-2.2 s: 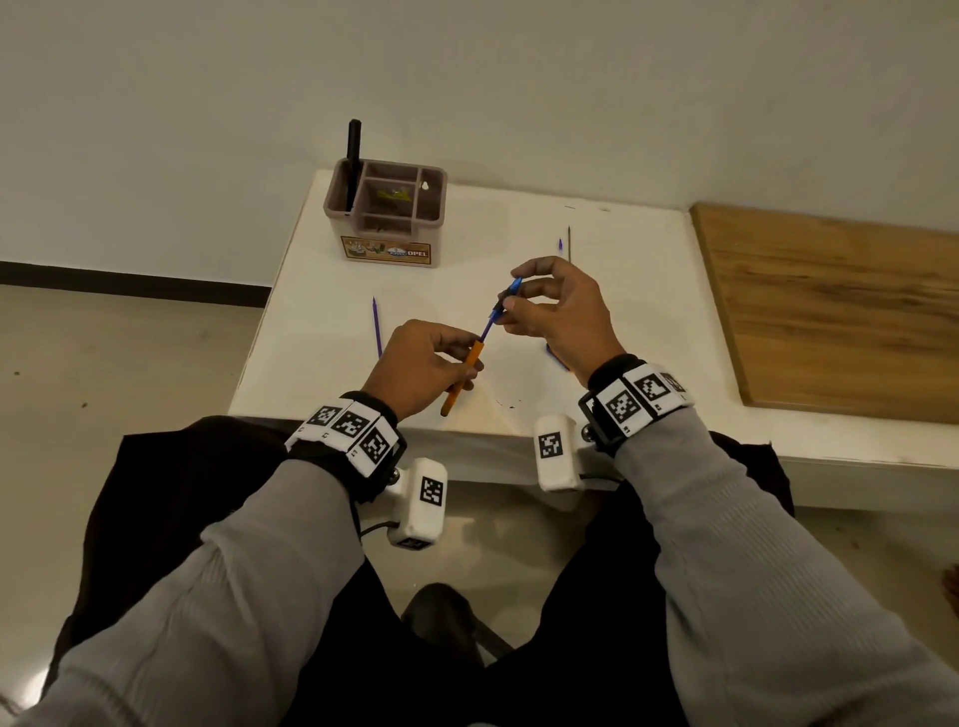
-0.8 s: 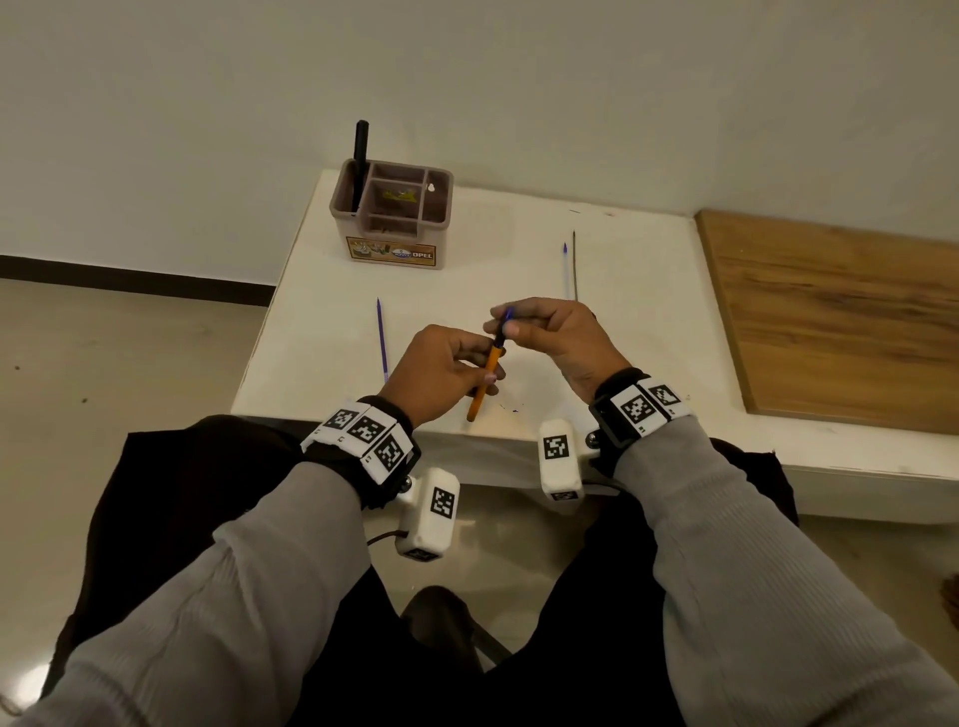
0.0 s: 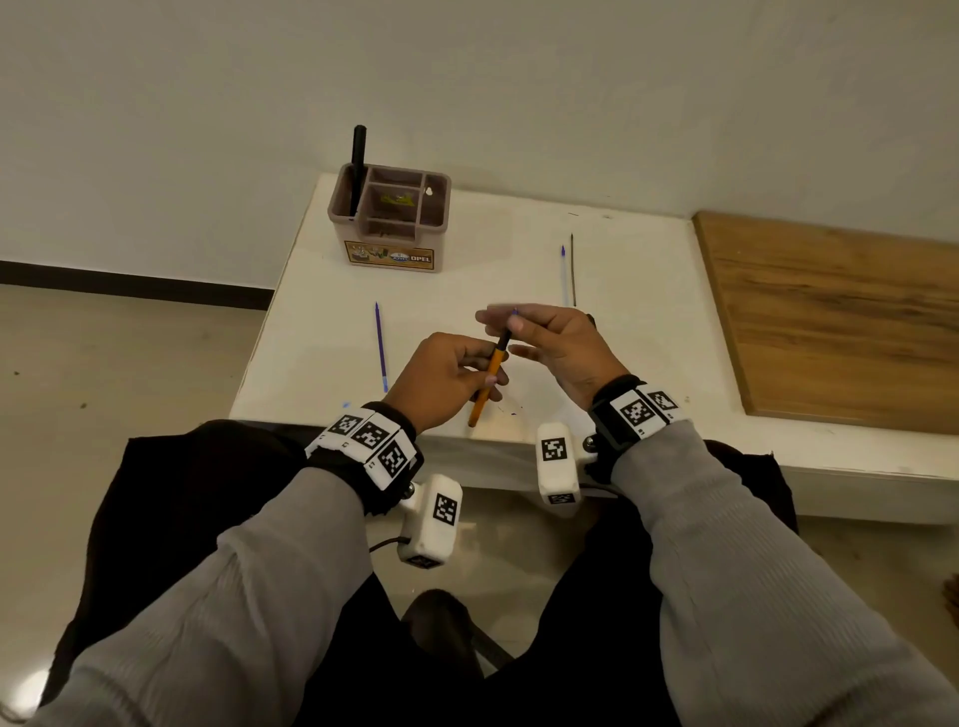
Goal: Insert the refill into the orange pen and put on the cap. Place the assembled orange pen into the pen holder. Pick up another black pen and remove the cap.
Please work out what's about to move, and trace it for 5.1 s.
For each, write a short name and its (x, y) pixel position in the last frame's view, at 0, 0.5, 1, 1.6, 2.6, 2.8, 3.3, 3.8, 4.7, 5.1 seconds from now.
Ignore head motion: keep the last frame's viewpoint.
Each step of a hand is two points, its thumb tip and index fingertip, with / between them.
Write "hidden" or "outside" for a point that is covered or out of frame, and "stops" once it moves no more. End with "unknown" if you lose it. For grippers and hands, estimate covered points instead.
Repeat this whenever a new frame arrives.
orange pen: (487, 387) (483, 386) (471, 392) (475, 393) (476, 378) (466, 374) (395, 137) (348, 187) stops
black and blue pen tip section: (506, 333) (503, 328) (489, 345) (493, 342) hidden hidden hidden hidden hidden hidden
orange pen cap: hidden hidden hidden (544, 329) (499, 314) (491, 310) (420, 83) (347, 161) stops
black pen: hidden (595, 335) (595, 335) (595, 335) (595, 335) (595, 335) hidden hidden (600, 368) (483, 376)
black pen cap: hidden (591, 328) (591, 328) (591, 328) (591, 328) (591, 328) hidden hidden (591, 331) (497, 327)
left hand: (489, 376)/(505, 364) (486, 375)/(498, 360) (481, 385)/(482, 366) (491, 392)/(484, 368) (487, 368)/(487, 351) (478, 362)/(481, 346) (472, 345)/(474, 360) (485, 359)/(485, 373) (479, 377)/(483, 382) (496, 380)/(493, 379)
right hand: (510, 322)/(491, 311) (495, 331)/(493, 323) (493, 322)/(484, 318) (537, 340)/(545, 336) (496, 326)/(497, 292) (487, 327)/(491, 284) (412, 121)/(433, 65) (364, 163)/(364, 135) (585, 353)/(605, 341) (492, 360)/(491, 352)

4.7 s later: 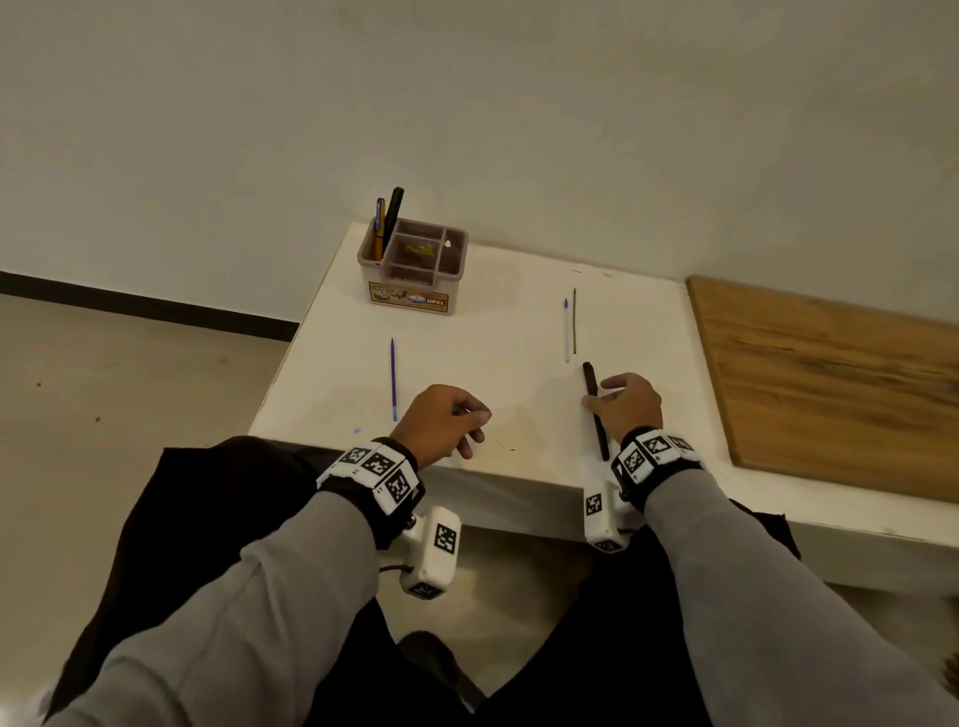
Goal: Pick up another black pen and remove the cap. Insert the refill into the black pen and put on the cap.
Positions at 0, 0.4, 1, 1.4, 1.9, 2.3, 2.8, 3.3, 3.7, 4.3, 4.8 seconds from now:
black pen: (596, 411) (491, 408) (488, 425) (488, 435) (486, 417) (488, 425) (488, 420) (485, 423) (484, 423) (481, 443) (479, 438)
black pen cap: (590, 378) (504, 367) (505, 380) (560, 334) (562, 403) hidden hidden hidden hidden hidden hidden
black and blue pen tip section: hidden hidden hidden (509, 395) (498, 374) (506, 381) (504, 374) (504, 376) (504, 376) (545, 342) (546, 376)
left hand: (484, 412)/(487, 418) (500, 416)/(497, 416) (496, 436)/(498, 422) (496, 441)/(502, 427) (492, 425)/(492, 399) (499, 429)/(497, 409) (494, 420)/(501, 410) (492, 421)/(499, 408) (492, 422)/(499, 399) (486, 433)/(501, 414) (487, 430)/(498, 408)
right hand: (583, 399)/(603, 389) (497, 398)/(496, 391) (498, 383)/(494, 383) (556, 337)/(544, 329) (544, 409)/(575, 405) (497, 374)/(500, 381) (507, 370)/(498, 360) (498, 372)/(501, 361) (505, 367)/(509, 354) (550, 343)/(551, 331) (530, 399)/(543, 398)

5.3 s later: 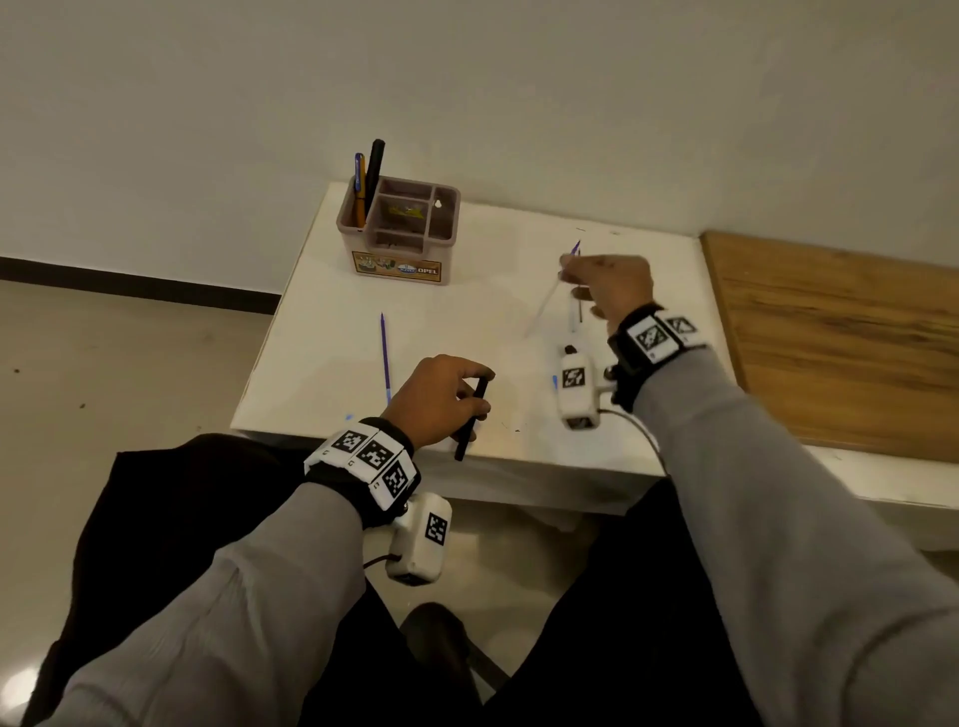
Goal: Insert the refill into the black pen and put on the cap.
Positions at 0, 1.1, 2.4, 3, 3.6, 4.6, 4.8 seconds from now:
black pen: (470, 418) (357, 403) (462, 390) (471, 394) (470, 401) (473, 390) (475, 394)
black and blue pen tip section: (556, 382) (556, 382) (556, 382) (541, 343) (527, 305) (500, 337) (499, 338)
blue ink refill: (385, 357) (385, 351) (479, 331) (487, 340) (495, 347) hidden hidden
left hand: (483, 405)/(491, 373) (363, 385)/(366, 376) (475, 378)/(482, 357) (481, 384)/(488, 363) (483, 392)/(488, 370) (484, 382)/(491, 360) (487, 383)/(496, 364)
right hand: (563, 259)/(566, 271) (375, 343)/(406, 327) (483, 351)/(488, 349) (542, 391)/(550, 383) (545, 293)/(548, 286) (499, 339)/(489, 321) (495, 345)/(499, 327)

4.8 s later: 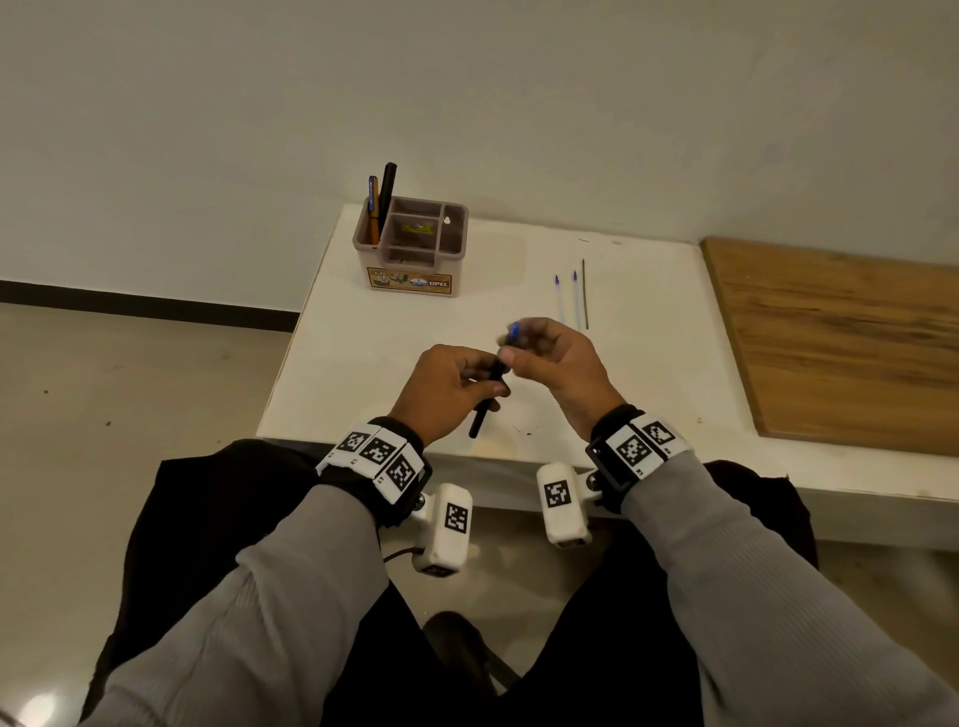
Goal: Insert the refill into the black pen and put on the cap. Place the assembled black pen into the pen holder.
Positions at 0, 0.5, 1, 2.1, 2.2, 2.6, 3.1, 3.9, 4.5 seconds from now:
black pen: (487, 397) (486, 400) (488, 396) (490, 405) (489, 405) (494, 394) (476, 365) (385, 204) (378, 205)
black pen cap: hidden hidden hidden (575, 365) (565, 370) (527, 345) (497, 318) (384, 188) (379, 188)
black and blue pen tip section: (509, 340) (513, 345) (514, 341) (515, 365) (515, 366) hidden hidden hidden hidden
left hand: (498, 387)/(506, 369) (498, 390)/(506, 377) (501, 388)/(509, 368) (503, 413)/(499, 391) (503, 411)/(500, 390) (505, 404)/(502, 383) (484, 367)/(487, 351) (476, 374)/(475, 380) (487, 390)/(490, 384)
right hand: (505, 350)/(508, 333) (501, 355)/(494, 341) (511, 348)/(500, 329) (569, 368)/(566, 354) (562, 356)/(558, 341) (535, 341)/(531, 322) (486, 342)/(494, 295) (382, 209)/(386, 179) (563, 370)/(562, 355)

